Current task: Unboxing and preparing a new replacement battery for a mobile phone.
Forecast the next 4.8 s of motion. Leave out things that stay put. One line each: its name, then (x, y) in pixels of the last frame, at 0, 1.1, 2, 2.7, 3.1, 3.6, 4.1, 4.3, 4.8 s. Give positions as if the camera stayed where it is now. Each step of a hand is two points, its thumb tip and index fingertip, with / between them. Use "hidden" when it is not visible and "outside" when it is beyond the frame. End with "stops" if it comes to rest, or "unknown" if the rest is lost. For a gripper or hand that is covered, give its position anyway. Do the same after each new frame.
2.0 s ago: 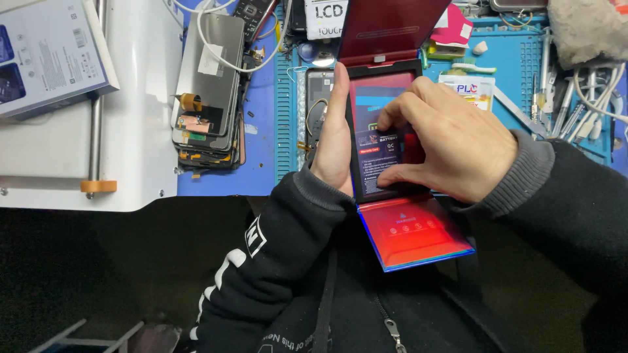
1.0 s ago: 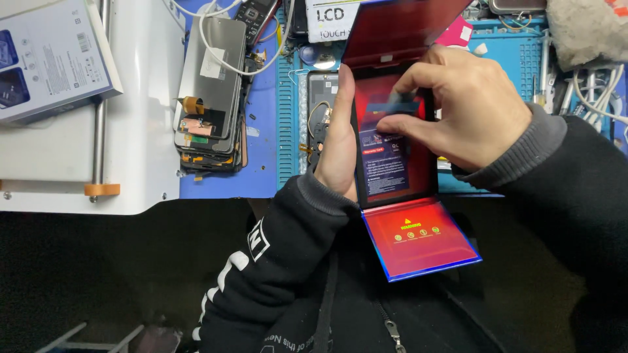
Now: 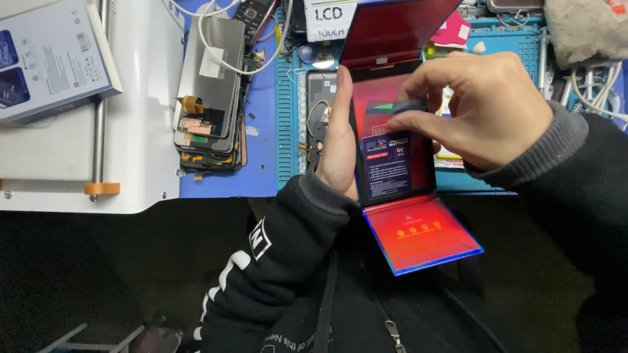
red and blue battery box: (392, 135) (357, 125) (357, 122) (341, 130) (293, 152) (217, 173) (234, 157) (238, 152) (251, 147)
blue adhesive sheet: (394, 106) (459, 120) (473, 103) (489, 86) (463, 75) stops
clear PLC battery pouch: (446, 132) (446, 132) (478, 112) (505, 104) (479, 92) stops
yellow-edged PLC battery: (446, 135) (446, 135) (472, 117) (500, 107) (491, 95) stops
white LCD touch screen package: (329, 20) (329, 20) (329, 20) (329, 20) (329, 20) (329, 20) outside outside outside
dark blue warranty card: (386, 167) (364, 149) (363, 147) (349, 156) (301, 178) (232, 197) (247, 179) (250, 174) (263, 168)
left hand: (337, 69)/(414, 80) (289, 70)/(377, 63) (289, 67)/(377, 62) (265, 78)/(357, 67) (199, 112)/(288, 84) (118, 150)/(205, 107) (143, 119)/(232, 88) (152, 116)/(238, 85) (167, 113)/(249, 82)
right hand: (398, 130)/(406, 98) (484, 93)/(506, 47) (485, 110)/(499, 67) (511, 84)/(519, 44) (484, 43)/(503, 8) outside (359, 34)/outside (352, 24)/outside (354, 27)/outside

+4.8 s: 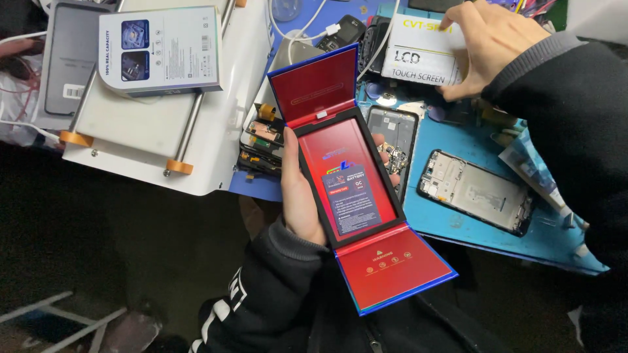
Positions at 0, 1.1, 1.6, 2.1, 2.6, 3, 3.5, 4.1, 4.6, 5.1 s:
red and blue battery box: (345, 176) (372, 183) (362, 187) (372, 188) (369, 169) (373, 176) (383, 180) (384, 177) (422, 174) (461, 187)
yellow-edged Motorola battery: hidden (436, 58) (416, 52) (402, 99) (381, 176) (385, 196) (393, 200) (396, 194) (428, 181) (472, 205)
white LCD touch screen package: (434, 51) (484, 193) (490, 204) stops
dark blue warranty card: (351, 199) (369, 205) (366, 201) (378, 204) hidden hidden hidden hidden hidden hidden
left hand: (281, 129)/(361, 121) (301, 125)/(384, 120) (298, 127)/(379, 125) (310, 125)/(393, 125) (307, 132)/(358, 110) (304, 131)/(378, 119) (313, 128)/(396, 126) (313, 134)/(389, 123) (344, 136)/(407, 124) (407, 159)/(402, 126)
right hand: (444, 89)/(452, 21) (484, 229)/(489, 151) (414, 71)/(421, 27) (441, 56)/(452, 46) (361, 180)/(378, 120) (415, 170)/(426, 117) (422, 188)/(442, 168) (430, 228)/(433, 200) (428, 227)/(453, 193) (484, 234)/(486, 224)

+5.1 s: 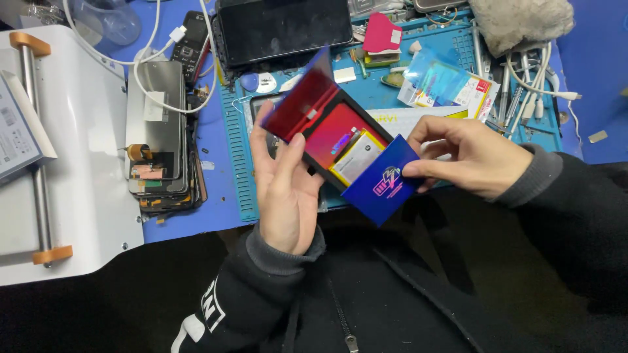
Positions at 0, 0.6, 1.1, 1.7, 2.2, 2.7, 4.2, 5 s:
red and blue battery box: (343, 145) (416, 162) stops
blue adhesive sheet: (437, 76) (437, 76) (453, 74) (456, 65) (453, 64) (470, 57) (502, 129) (502, 129)
clear PLC battery pouch: (448, 90) (461, 87) (462, 90) (460, 87) (455, 75) (486, 49) (448, 99) (446, 76)
yellow-edged PLC battery: (451, 91) (464, 88) (465, 91) (464, 88) (459, 76) (490, 51) (445, 113) (444, 94)
yellow-edged Motorola battery: (358, 159) (374, 153) stops
left hand: (288, 136)/(280, 102) (318, 175)/(220, 111) (339, 165)/(291, 113) (442, 137)/(445, 106) (438, 125)/(445, 87) (439, 98)/(411, 4) (461, 42)/(458, 40) (488, 23)/(489, 17)
right hand: (408, 173)/(409, 162) (476, 104)/(498, 62) (484, 90)/(496, 44) (474, 100)/(492, 54) (471, 85)/(481, 20) (518, 25)/outside (505, 67)/(498, 48) (515, 24)/(515, 19)

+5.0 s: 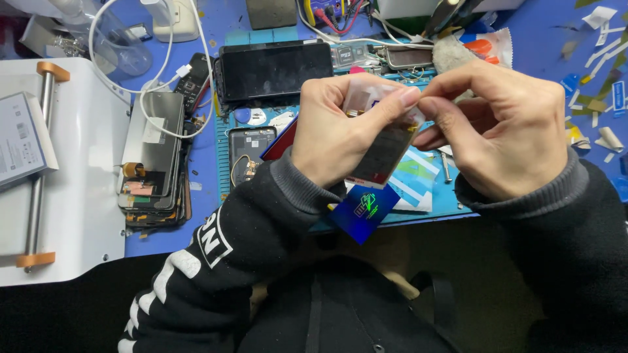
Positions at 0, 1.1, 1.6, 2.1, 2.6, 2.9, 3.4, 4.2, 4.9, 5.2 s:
clear PLC battery pouch: (383, 135) (385, 152) (363, 118) (354, 123) (362, 118) (369, 121) (365, 123) outside outside (364, 347)
yellow-edged PLC battery: (383, 149) (388, 162) (365, 125) (359, 130) (364, 125) (371, 128) (371, 130) outside outside outside
thin plastic wrapper strip: hidden (429, 123) (408, 146) (413, 181) (451, 133) (449, 114) (499, 297) (543, 325) hidden hidden
left hand: (409, 98)/(413, 93) (409, 89)/(413, 87) (383, 67)/(387, 67) (362, 55)/(365, 54) (372, 54)/(373, 57) (387, 65)/(390, 67) (373, 63)/(373, 65) (561, 298)/(549, 303) (371, 347)/outside (361, 313)/(358, 318)
right hand: (428, 101)/(428, 96) (445, 121)/(455, 113) (426, 147)/(430, 151) (425, 180)/(428, 181) (464, 122)/(464, 118) (459, 88)/(456, 85) (509, 246)/(501, 243) (570, 310)/(566, 306) outside (593, 205)/(600, 203)

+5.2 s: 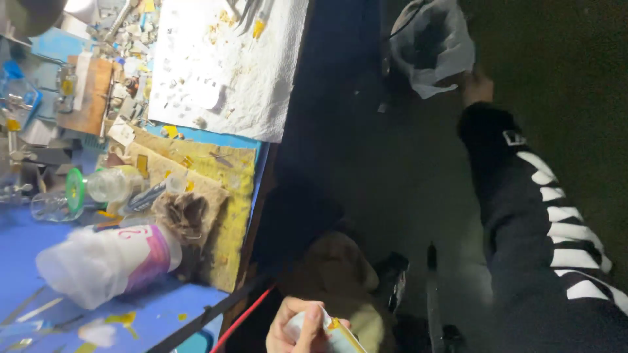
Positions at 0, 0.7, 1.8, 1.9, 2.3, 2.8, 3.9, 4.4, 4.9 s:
clear PLC battery pouch: (329, 331) (176, 285) (138, 332) (136, 330) (140, 310) (128, 299) (107, 277) (162, 275) (154, 287)
yellow-edged PLC battery: (341, 338) (181, 285) (145, 336) (143, 333) (149, 317) (135, 303) hidden hidden hidden
left hand: (312, 305)/(314, 309) (96, 273)/(120, 253) (61, 329)/(83, 314) (67, 326)/(88, 312) (51, 342)/(76, 314) (37, 307)/(54, 274) (156, 311)/(149, 313) (147, 294)/(132, 286) (143, 319)/(121, 318)
right hand: (457, 75)/(462, 69) (236, 271)/(230, 246) (167, 299)/(159, 271) (171, 303)/(155, 271) (200, 282)/(202, 278) (187, 278)/(197, 272) (193, 266)/(192, 262) (181, 250)/(181, 247) (166, 260)/(172, 254)

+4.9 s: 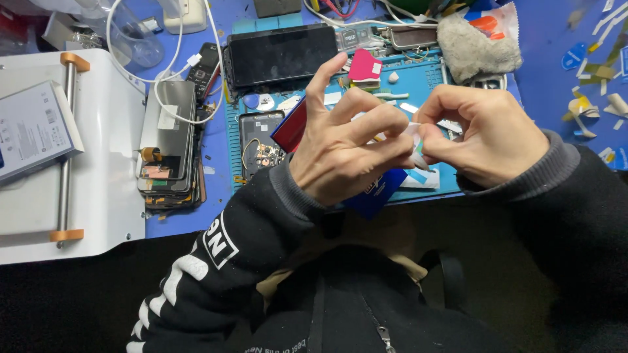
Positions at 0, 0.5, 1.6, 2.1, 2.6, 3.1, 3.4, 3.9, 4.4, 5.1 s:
clear PLC battery pouch: (414, 145) (409, 140) (405, 131) (399, 123) (364, 126) (355, 128) (343, 130) (292, 113) (261, 101) (257, 131)
yellow-edged PLC battery: hidden hidden hidden (396, 119) (366, 124) (370, 125) (377, 129) (408, 112) (405, 103) hidden
left hand: (407, 159)/(412, 144) (417, 177)/(411, 137) (431, 175)/(435, 161) (371, 141)/(351, 84) (346, 145)/(353, 117) (332, 139)/(341, 117) (321, 142)/(324, 117) (273, 133)/(269, 106) (242, 124)/(239, 98) (239, 152)/(237, 128)
right hand: (419, 136)/(421, 135) (423, 127)/(423, 130) (415, 127)/(417, 131) (425, 116)/(424, 116) (406, 127)/(409, 113) (408, 134)/(391, 131) (405, 126)/(394, 132) (434, 118)/(419, 115) (429, 101)/(418, 98) unknown

